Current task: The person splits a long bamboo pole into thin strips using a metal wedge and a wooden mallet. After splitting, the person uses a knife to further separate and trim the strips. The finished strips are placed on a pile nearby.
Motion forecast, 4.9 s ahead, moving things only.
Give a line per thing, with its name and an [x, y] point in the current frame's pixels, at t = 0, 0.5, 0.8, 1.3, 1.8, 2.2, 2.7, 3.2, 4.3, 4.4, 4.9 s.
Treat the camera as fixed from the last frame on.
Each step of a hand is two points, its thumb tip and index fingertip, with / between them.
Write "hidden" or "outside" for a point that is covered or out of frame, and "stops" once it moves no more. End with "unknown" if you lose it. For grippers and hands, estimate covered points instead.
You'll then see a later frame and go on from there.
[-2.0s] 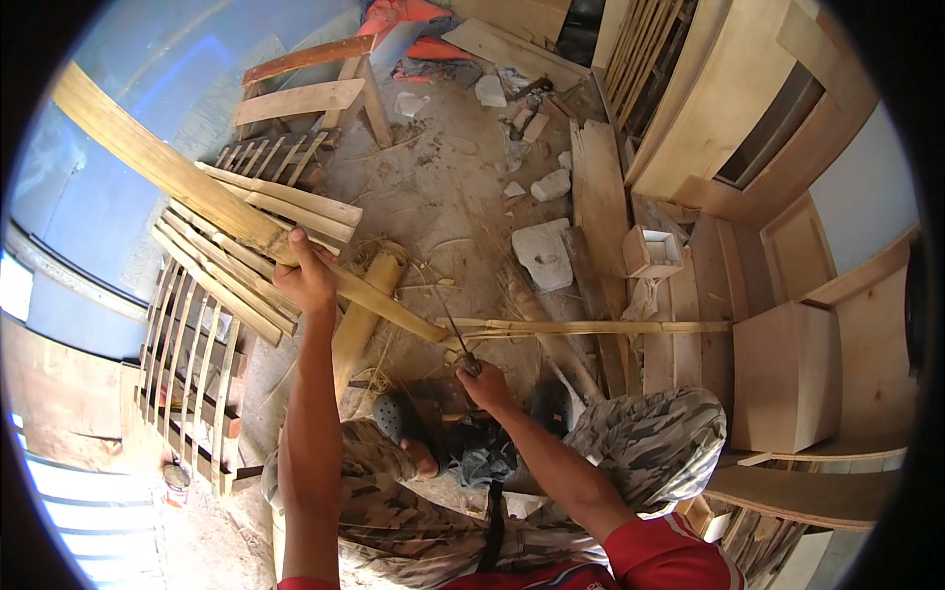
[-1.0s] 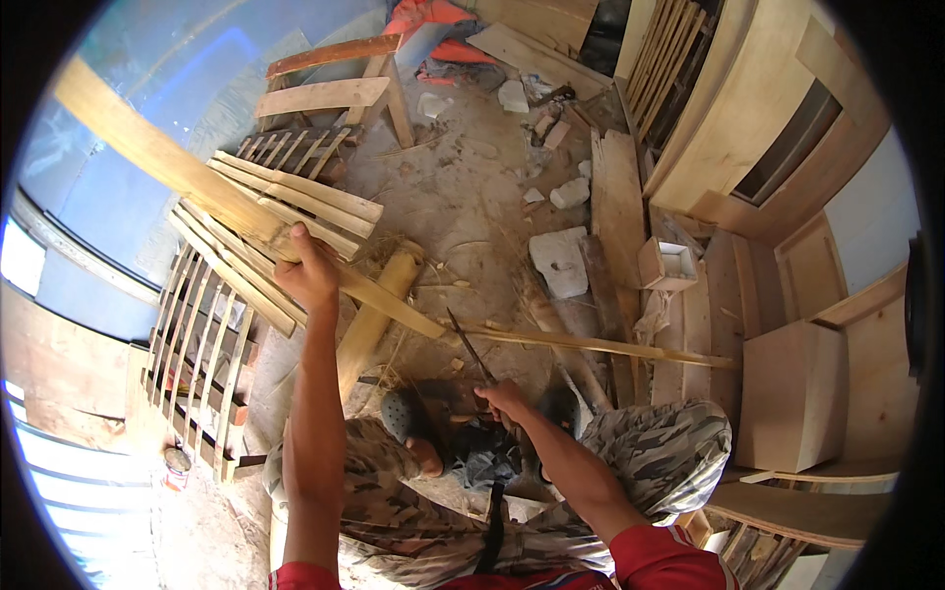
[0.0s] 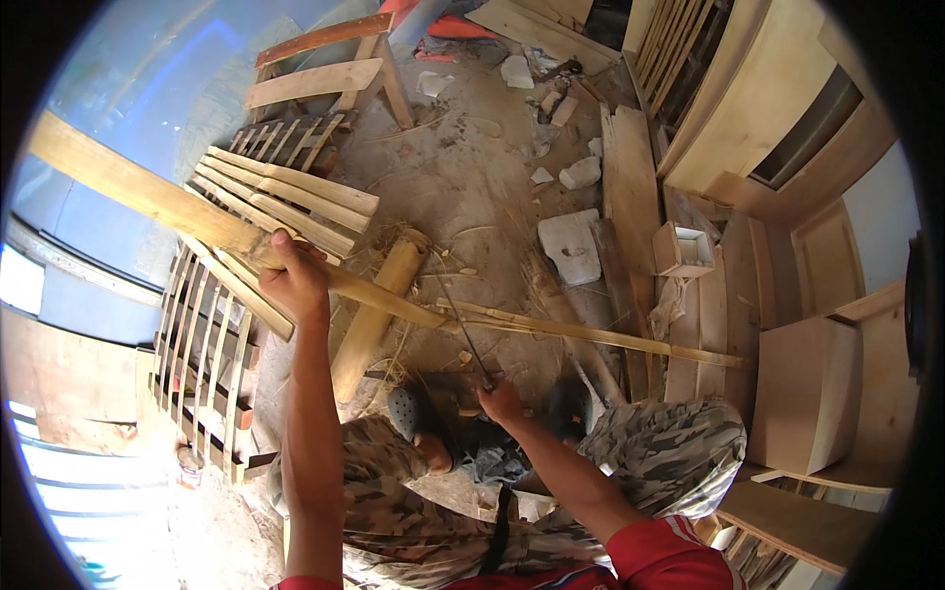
wide bamboo slat: [254, 245] [269, 238] [258, 243] [277, 232] [277, 238] [265, 243] [269, 235] [259, 236] [253, 247] [244, 245] [260, 248]
machete knife: [470, 342] [478, 359] [475, 360] [464, 346] [480, 365] [463, 331] [477, 363] [496, 387] [480, 366] [469, 348] [483, 360]
left hand: [275, 237]/[303, 254] [289, 227]/[316, 246] [279, 231]/[306, 251] [296, 219]/[318, 238] [297, 226]/[327, 247] [283, 228]/[310, 252] [287, 225]/[312, 244] [281, 226]/[306, 248] [274, 233]/[300, 254] [265, 232]/[295, 250] [281, 233]/[310, 253]
right hand: [469, 381]/[482, 384] [481, 401]/[492, 419] [479, 406]/[491, 416] [472, 390]/[489, 403] [490, 418]/[500, 424] [466, 372]/[477, 379] [480, 401]/[493, 412] [492, 413]/[500, 419] [484, 400]/[494, 410] [474, 388]/[484, 400] [490, 405]/[499, 415]

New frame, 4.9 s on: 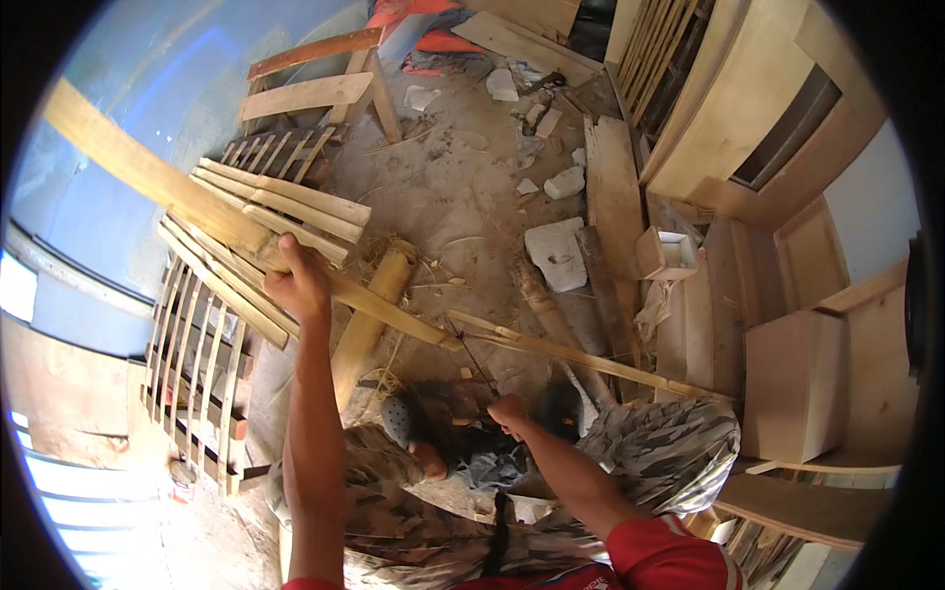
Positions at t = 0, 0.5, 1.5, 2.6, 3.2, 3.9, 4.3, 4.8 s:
wide bamboo slat: [263, 246] [265, 241] [260, 242] [197, 242] [243, 231] [210, 249] [186, 294] [200, 299]
machete knife: [477, 364] [447, 339] [453, 334] [500, 381] stops
thin bamboo strip: [585, 358] [585, 358] [585, 358] [585, 358] [649, 350] [553, 175] [463, 293] [461, 205]
left hand: [284, 232]/[312, 253] [289, 228]/[312, 247] [285, 233]/[310, 254] [211, 229]/[241, 245] [259, 223]/[279, 241] [225, 238]/[257, 253] [192, 285]/[225, 293] [207, 288]/[235, 298]
right hand: [484, 410]/[494, 419] [470, 390]/[475, 393] [463, 387]/[473, 401] [529, 388]/[538, 385] [611, 375]/[616, 368] [548, 207]/[579, 170] [553, 332]/[563, 331] [535, 256]/[544, 257]

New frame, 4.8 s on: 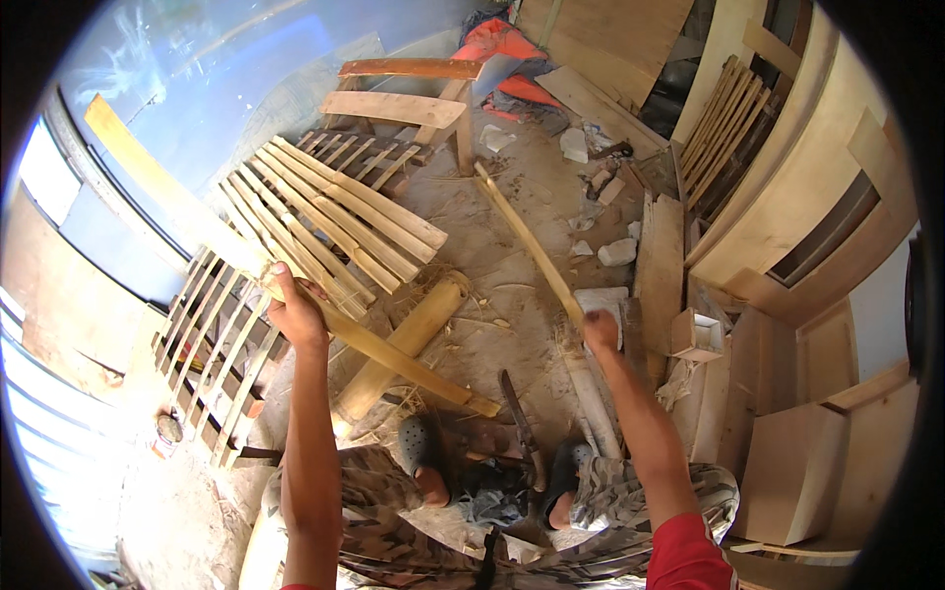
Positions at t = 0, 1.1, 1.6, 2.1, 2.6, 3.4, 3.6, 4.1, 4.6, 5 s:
wide bamboo slat: [266, 273] [291, 273] [296, 272] [298, 267] [320, 253] [296, 312] [281, 319] [191, 392] [209, 496] [213, 495]
machete knife: [521, 423] [521, 423] [521, 423] [521, 423] [521, 423] [521, 423] [521, 423] [521, 423] [530, 402] [527, 408]
thin bamboo strip: [537, 254] [519, 300] [515, 301] [524, 277] [568, 204] [532, 255] [526, 278] stops
left hand: [277, 265]/[302, 283] [310, 270]/[333, 289] [316, 269]/[334, 286] [314, 268]/[337, 279] [335, 256]/[357, 270] [304, 306]/[328, 314] [294, 314]/[317, 324] [196, 385]/[219, 385] [209, 491]/[225, 480] [212, 490]/[229, 478]
right hand: [582, 315]/[590, 317] [534, 431]/[549, 421] [533, 423]/[545, 425] [538, 391]/[546, 407] [572, 382]/[585, 391] [560, 354]/[576, 355] [570, 359]/[589, 349] [490, 426]/[503, 423] [544, 427]/[550, 431] [535, 444]/[545, 438]

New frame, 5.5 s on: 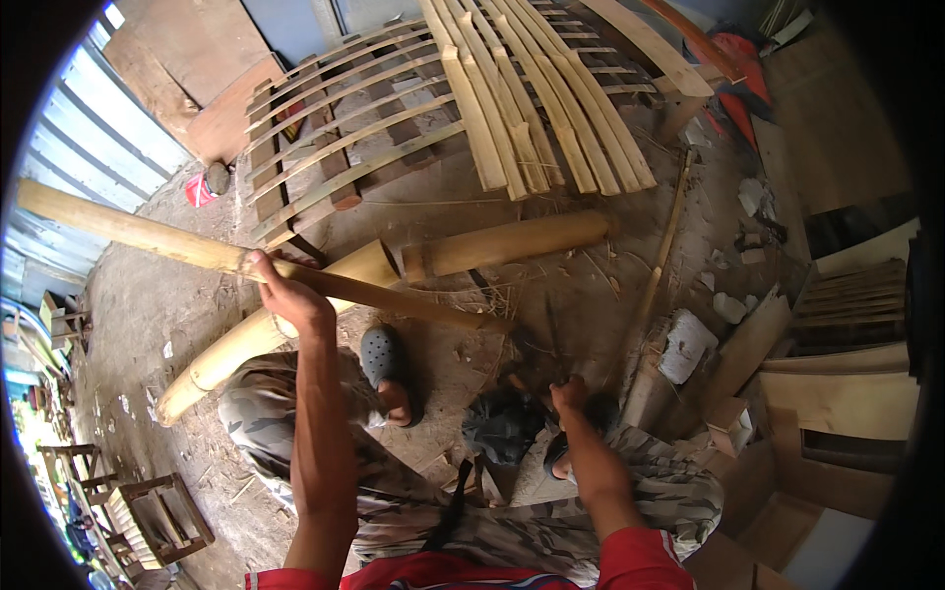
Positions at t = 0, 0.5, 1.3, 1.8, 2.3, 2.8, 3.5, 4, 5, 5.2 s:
wide bamboo slat: [245, 263] [219, 275] [243, 254] [260, 254] [273, 235] [249, 241] [222, 260] [273, 247] [397, 141] [533, 88]
machete knife: [555, 344] [559, 339] [689, 330] [684, 389] [621, 353] [541, 350] [529, 373] [604, 336] [754, 289] [762, 300]
hand saw: [532, 358] [531, 356] [652, 325] [675, 357] [700, 349] stops
left hand: [252, 254]/[276, 253] [223, 267]/[250, 260] [257, 242]/[283, 236] [271, 246]/[299, 246] [288, 231]/[314, 231] [265, 238]/[283, 228] [234, 250]/[264, 247] [273, 244]/[313, 229] [381, 158]/[451, 154] [537, 108]/[557, 112]
right hand: [553, 385]/[570, 378] [549, 381]/[566, 379] [670, 373]/[682, 381] [652, 393]/[651, 408] [604, 387]/[617, 381] [532, 397]/[539, 391] [509, 426]/[525, 417] [582, 374]/[588, 381] [678, 333]/[682, 333] [690, 338]/[691, 341]

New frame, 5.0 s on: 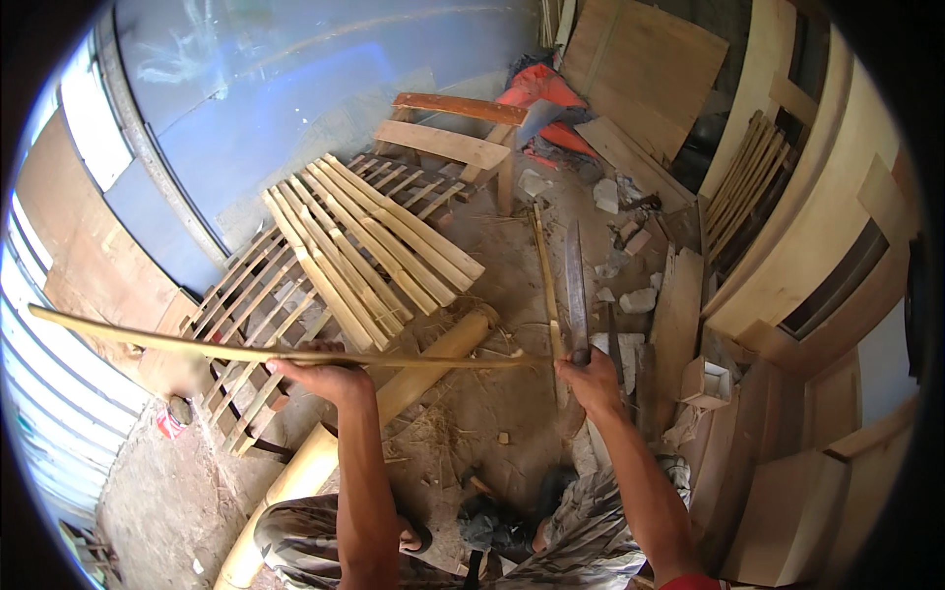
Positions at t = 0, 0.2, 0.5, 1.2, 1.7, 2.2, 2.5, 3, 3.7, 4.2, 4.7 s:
wide bamboo slat: [273, 355] [330, 282] [379, 236] [329, 267] [341, 351] [348, 393] [346, 395] [350, 394] [340, 397] stops
machete knife: [576, 295] [586, 297] [577, 318] [546, 364] [500, 417] [421, 414] [391, 424] [409, 416] [404, 414] [386, 413] [402, 413]
left hand: [268, 370]/[308, 349] [335, 296]/[356, 285] [398, 262]/[410, 272] [331, 276]/[370, 271] [277, 311]/[299, 312] [279, 371]/[303, 376] [276, 372]/[301, 380] [283, 368]/[307, 375] [280, 371]/[300, 379] stops
right hand: [558, 367]/[566, 364] [570, 363]/[578, 363] [573, 380]/[589, 374] [543, 415]/[558, 420] [501, 463]/[522, 446] [435, 479]/[448, 475] [427, 485]/[442, 480] [436, 473]/[450, 473] [434, 475]/[450, 477] [424, 480]/[442, 480] [428, 479]/[444, 484]

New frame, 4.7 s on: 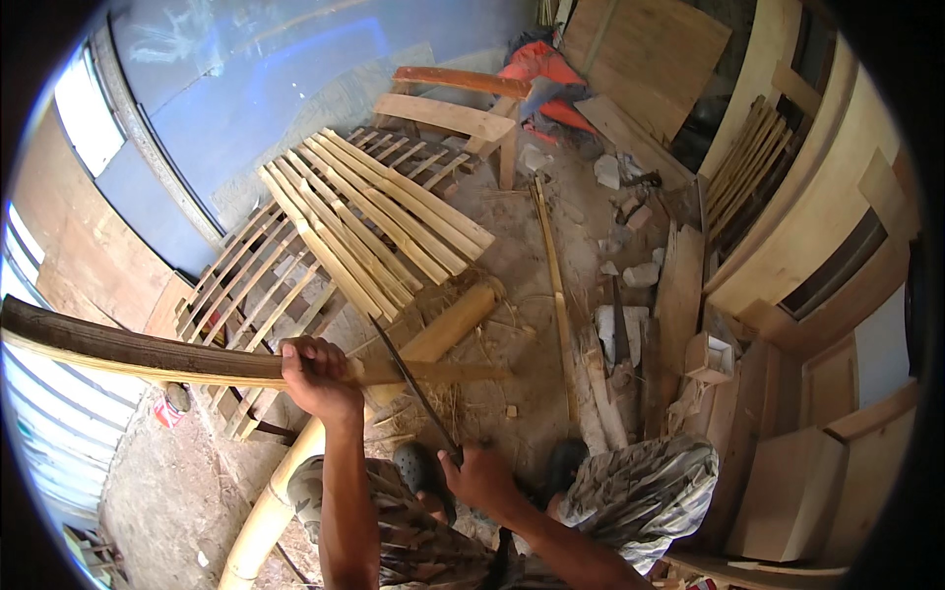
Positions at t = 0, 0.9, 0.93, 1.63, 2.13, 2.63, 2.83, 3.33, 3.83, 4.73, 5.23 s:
wide bamboo slat: [356, 372] [346, 375] [347, 374] [340, 371] [346, 369] [347, 367] [355, 367] [391, 373] [366, 374] [364, 381] [361, 381]
machete knife: [413, 386] [413, 387] [403, 389] [404, 395] [465, 416] [459, 390] [386, 383] [407, 384] [398, 375] [400, 379] [420, 379]
left hand: [284, 346]/[307, 356] [271, 348]/[297, 360] [272, 349]/[298, 360] [267, 344]/[291, 357] [266, 340]/[292, 353] [270, 338]/[292, 350] [279, 341]/[299, 354] [315, 354]/[332, 366] [297, 352]/[311, 367] [297, 362]/[307, 372] [293, 359]/[305, 370]
right hand: [443, 455]/[459, 459] [442, 453]/[460, 459] [443, 454]/[460, 459] [455, 455]/[468, 454] [473, 453]/[484, 453] [469, 446]/[479, 452] [438, 448]/[456, 453] [432, 444]/[446, 443] [434, 449]/[447, 450] [433, 447]/[449, 450] [450, 440]/[466, 443]

